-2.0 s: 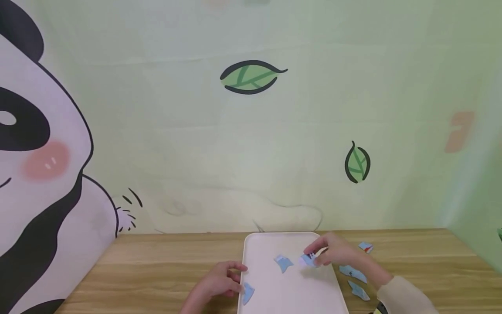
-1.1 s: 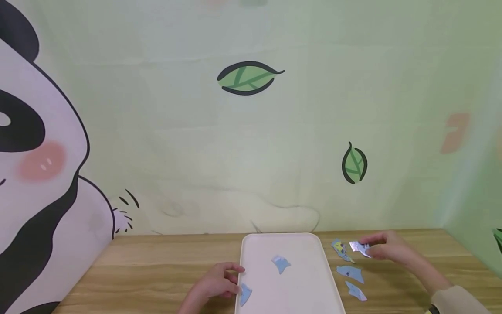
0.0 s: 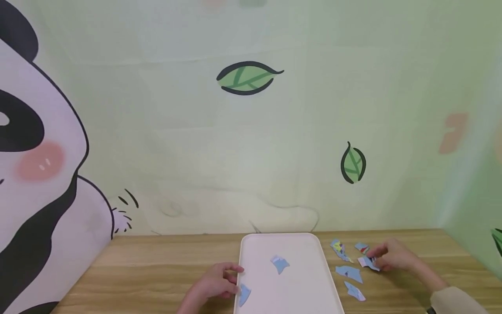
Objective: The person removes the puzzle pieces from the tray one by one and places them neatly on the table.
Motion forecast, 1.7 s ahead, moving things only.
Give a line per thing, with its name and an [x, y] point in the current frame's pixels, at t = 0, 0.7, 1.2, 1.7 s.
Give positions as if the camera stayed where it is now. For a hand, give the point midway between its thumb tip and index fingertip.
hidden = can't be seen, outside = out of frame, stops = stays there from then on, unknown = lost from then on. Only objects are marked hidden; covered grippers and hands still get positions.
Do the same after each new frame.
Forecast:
right hand: [360, 252] [360, 255] [361, 253] [340, 242]

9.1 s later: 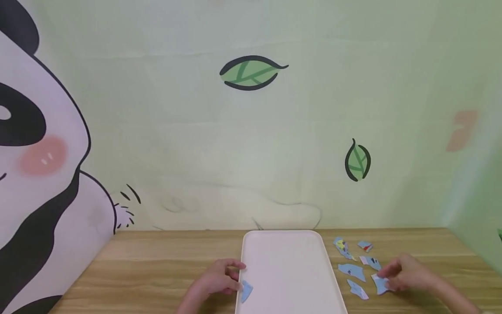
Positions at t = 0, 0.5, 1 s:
right hand: [370, 271] [370, 273] [364, 261]

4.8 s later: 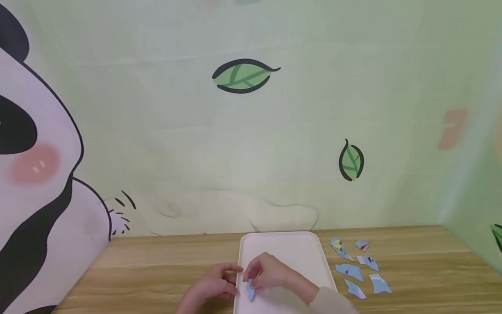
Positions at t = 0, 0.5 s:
plain blue triangular puzzle piece: [250, 290] [271, 277]
right hand: [247, 273] [266, 263]

